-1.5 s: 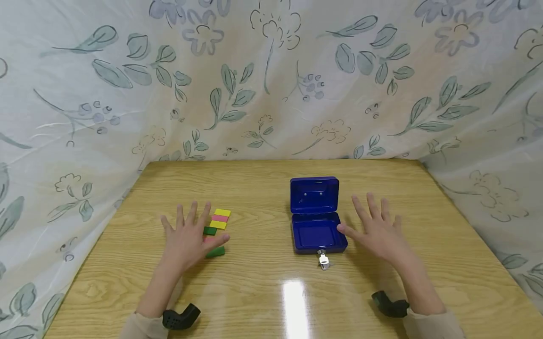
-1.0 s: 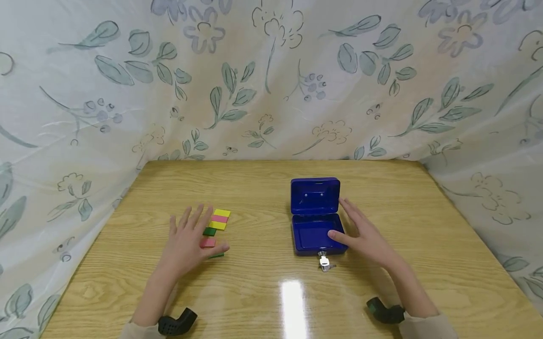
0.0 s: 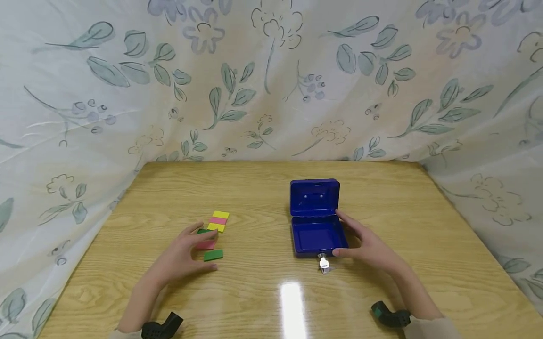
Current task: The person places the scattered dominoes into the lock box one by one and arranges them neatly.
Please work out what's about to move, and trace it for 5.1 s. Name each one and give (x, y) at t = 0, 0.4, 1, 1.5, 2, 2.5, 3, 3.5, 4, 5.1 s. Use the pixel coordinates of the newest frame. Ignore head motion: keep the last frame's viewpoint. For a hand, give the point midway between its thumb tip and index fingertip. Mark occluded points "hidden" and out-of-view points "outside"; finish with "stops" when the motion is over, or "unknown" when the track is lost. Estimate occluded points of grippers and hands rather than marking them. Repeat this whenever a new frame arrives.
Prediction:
green domino: (213, 255) (213, 255) (213, 255) (215, 252) (219, 254) (221, 256) (221, 256) (222, 256) (222, 256) (222, 262)

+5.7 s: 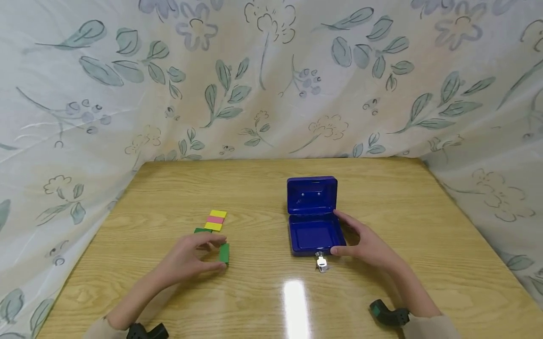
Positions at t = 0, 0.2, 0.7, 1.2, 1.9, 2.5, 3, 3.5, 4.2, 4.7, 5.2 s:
green domino: (224, 253) (228, 248) (239, 239) (259, 230) (277, 226) (292, 225) (304, 227) (316, 228) (328, 232) (329, 231) (331, 235)
left hand: (226, 255) (230, 250) (242, 241) (262, 232) (282, 228) (297, 227) (309, 228) (321, 229) (334, 233) stops

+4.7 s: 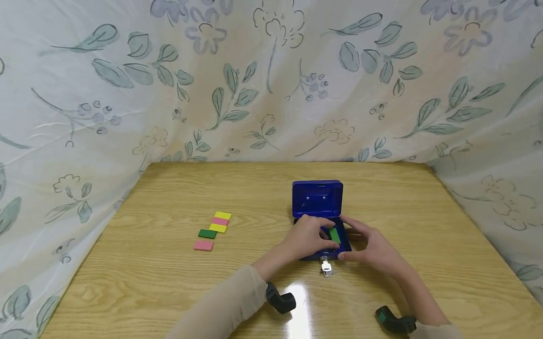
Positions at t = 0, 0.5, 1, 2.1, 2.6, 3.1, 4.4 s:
left hand: (340, 237) (341, 240) (339, 240) (342, 237) (342, 238) (342, 238) (278, 233)

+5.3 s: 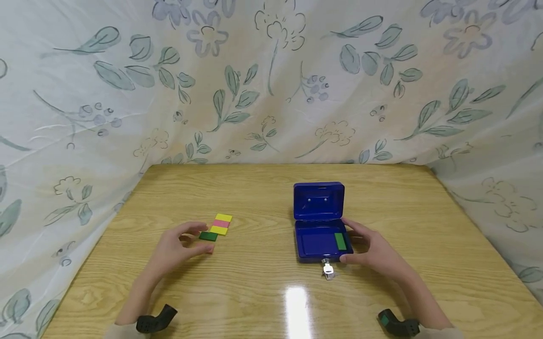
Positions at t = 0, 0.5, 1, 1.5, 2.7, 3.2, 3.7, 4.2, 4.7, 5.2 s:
left hand: (210, 237) (203, 242) (205, 248) (208, 247) (209, 250) (211, 250) (213, 249) stops

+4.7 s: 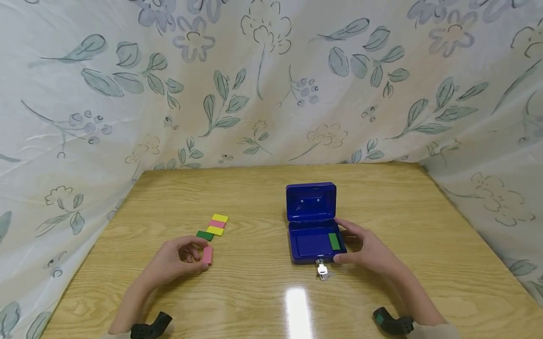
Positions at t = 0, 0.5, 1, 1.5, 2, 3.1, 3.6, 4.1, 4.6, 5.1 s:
pink domino: (207, 255) (207, 252) (205, 249) (205, 249) (204, 245) (223, 240) (235, 244) (257, 238) (269, 232) (282, 232)
left hand: (208, 257) (208, 253) (206, 251) (206, 251) (205, 247) (224, 243) (237, 246) (261, 239) (272, 235) (286, 235)

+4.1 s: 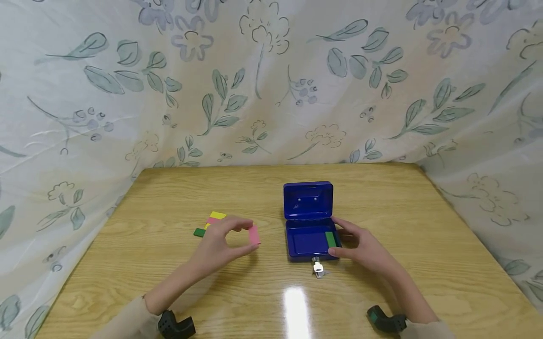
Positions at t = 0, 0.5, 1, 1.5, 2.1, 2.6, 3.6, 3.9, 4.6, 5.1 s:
pink domino: (254, 235) (265, 230) (278, 230) (290, 231) (296, 232) (301, 232) (315, 237) (320, 238) (324, 241) (325, 243)
left hand: (257, 237) (268, 232) (282, 233) (294, 235) (301, 236) (305, 234) (319, 239) (325, 239) (328, 242) (328, 243)

